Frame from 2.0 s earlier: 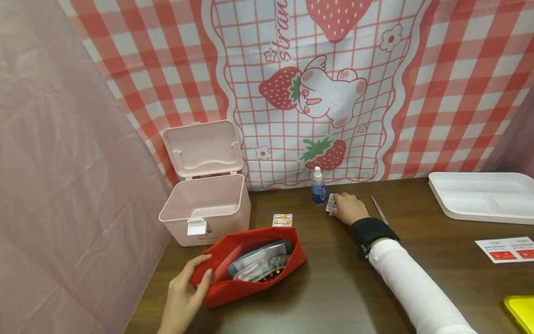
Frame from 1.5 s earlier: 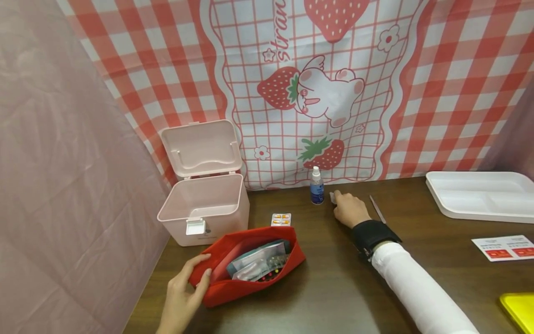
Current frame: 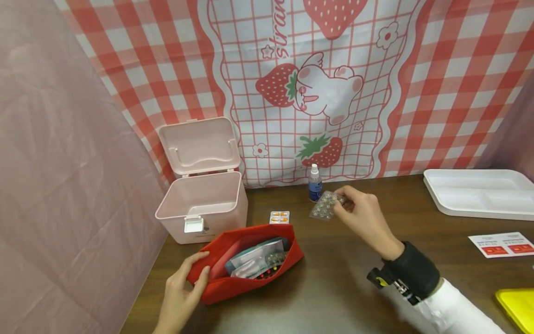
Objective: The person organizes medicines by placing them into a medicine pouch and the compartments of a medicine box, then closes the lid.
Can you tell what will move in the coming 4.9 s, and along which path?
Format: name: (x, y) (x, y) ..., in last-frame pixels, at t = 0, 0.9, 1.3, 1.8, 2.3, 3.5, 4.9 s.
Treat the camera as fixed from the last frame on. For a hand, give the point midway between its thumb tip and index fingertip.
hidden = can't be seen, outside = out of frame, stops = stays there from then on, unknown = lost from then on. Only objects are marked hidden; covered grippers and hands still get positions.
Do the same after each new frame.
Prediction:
silver blister pack of round pills: (324, 206) (272, 250) (257, 265) (255, 271) (257, 270) hidden hidden
right hand: (340, 200) (284, 242) (270, 256) (267, 264) (266, 269) (281, 258) (330, 210)

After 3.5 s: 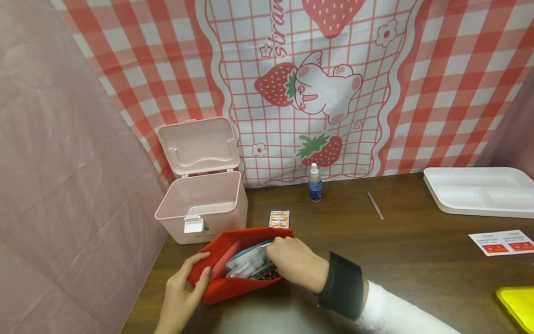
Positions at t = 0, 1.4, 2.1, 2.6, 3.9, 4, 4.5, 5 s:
metal tweezers: (375, 205) (375, 205) (373, 201) (371, 198) (367, 212) (364, 211) (359, 210) (343, 211)
right hand: (281, 258) (330, 209) (368, 204) (375, 211) (380, 214) (380, 215) (375, 213) (359, 213)

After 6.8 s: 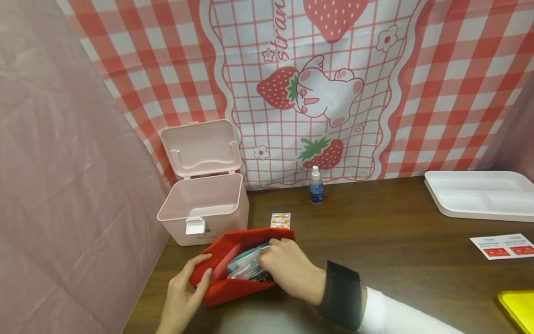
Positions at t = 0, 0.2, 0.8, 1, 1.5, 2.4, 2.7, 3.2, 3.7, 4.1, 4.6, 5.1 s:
blister pack of orange capsules: (280, 222) (280, 222) (280, 222) (280, 222) (280, 222) (280, 222) (280, 222) (278, 221) (284, 221) (294, 225) (294, 226) (303, 224)
right hand: (274, 262) (271, 263) (271, 263) (271, 263) (271, 249) (298, 215) (295, 219) (287, 231) (295, 232) (303, 233) (311, 232) (312, 220)

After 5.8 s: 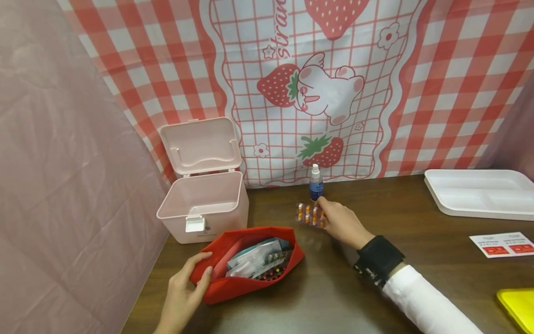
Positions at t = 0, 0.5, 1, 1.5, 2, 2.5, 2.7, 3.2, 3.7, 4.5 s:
blister pack of orange capsules: (310, 215) (311, 209) (296, 210) (265, 241) (249, 266) (249, 272) (249, 272) (250, 272) (250, 270) (255, 268)
right hand: (324, 213) (325, 207) (313, 210) (287, 233) (274, 252) (269, 262) (269, 263) (269, 258) (268, 258) (275, 250)

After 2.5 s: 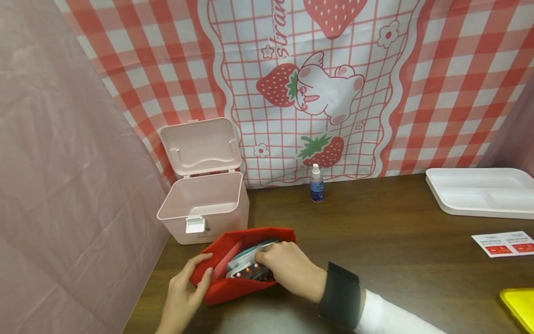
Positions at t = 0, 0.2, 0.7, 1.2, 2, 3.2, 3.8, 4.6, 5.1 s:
blister pack of orange capsules: (249, 273) (249, 273) (250, 273) (251, 271) (255, 269) stops
right hand: (269, 263) (270, 263) (269, 259) (268, 258) (275, 250) (313, 200) (326, 184) (320, 181) (320, 183)

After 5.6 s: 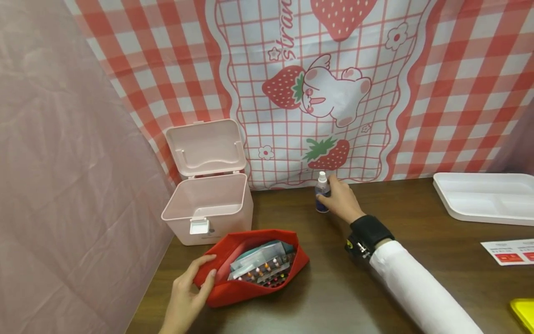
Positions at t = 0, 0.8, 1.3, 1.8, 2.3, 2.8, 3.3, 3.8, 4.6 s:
small spray bottle with blue label: (322, 193) (303, 196) (271, 220) (258, 254) (266, 265) (258, 273) (249, 275) (237, 280) (245, 283)
right hand: (326, 189) (307, 193) (277, 218) (263, 249) (270, 259) (263, 270) (255, 274) (246, 278) (260, 281)

